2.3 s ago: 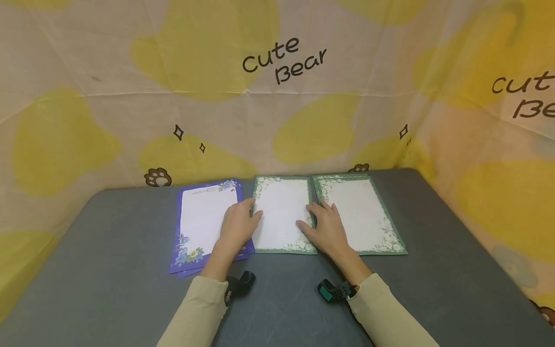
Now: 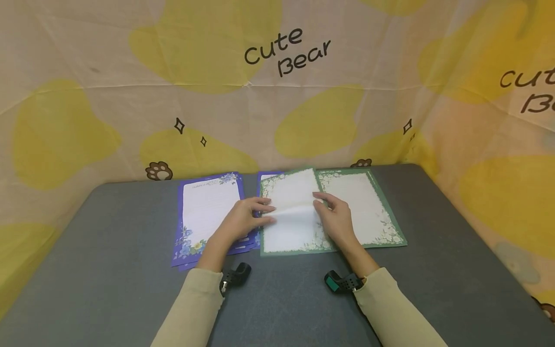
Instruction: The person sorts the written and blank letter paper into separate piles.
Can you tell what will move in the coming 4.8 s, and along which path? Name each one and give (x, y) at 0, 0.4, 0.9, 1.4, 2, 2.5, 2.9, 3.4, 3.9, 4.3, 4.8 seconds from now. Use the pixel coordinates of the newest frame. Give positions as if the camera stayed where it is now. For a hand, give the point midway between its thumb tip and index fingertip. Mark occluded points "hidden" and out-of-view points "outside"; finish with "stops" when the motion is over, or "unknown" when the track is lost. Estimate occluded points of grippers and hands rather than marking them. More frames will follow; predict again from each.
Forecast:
green-bordered letter paper: (293, 210) (295, 205) (305, 202) (330, 198) (356, 205) stops
left hand: (271, 216) (266, 198) (270, 189) (303, 194) (330, 203) (331, 211) (279, 201) (259, 206) (261, 207) (261, 197) (260, 196)
right hand: (312, 197) (314, 195) (324, 190) (350, 186) (373, 197) (370, 201) (344, 191) (312, 199) (312, 206) (315, 199) (309, 195)

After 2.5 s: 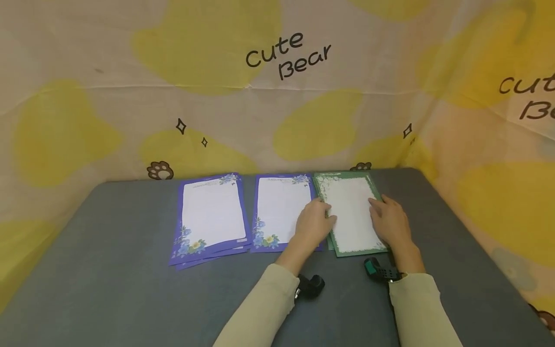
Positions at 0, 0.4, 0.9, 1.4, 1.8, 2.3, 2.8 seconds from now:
purple-bordered floral letter paper: (284, 211) (284, 211) (286, 211) (287, 213) (289, 204) (285, 199) (246, 197)
left hand: (329, 213) (278, 202) (257, 207) (260, 208) (260, 198) (259, 197) (213, 196)
right hand: (369, 204) (342, 194) (311, 201) (310, 208) (314, 201) (307, 197) (273, 190)

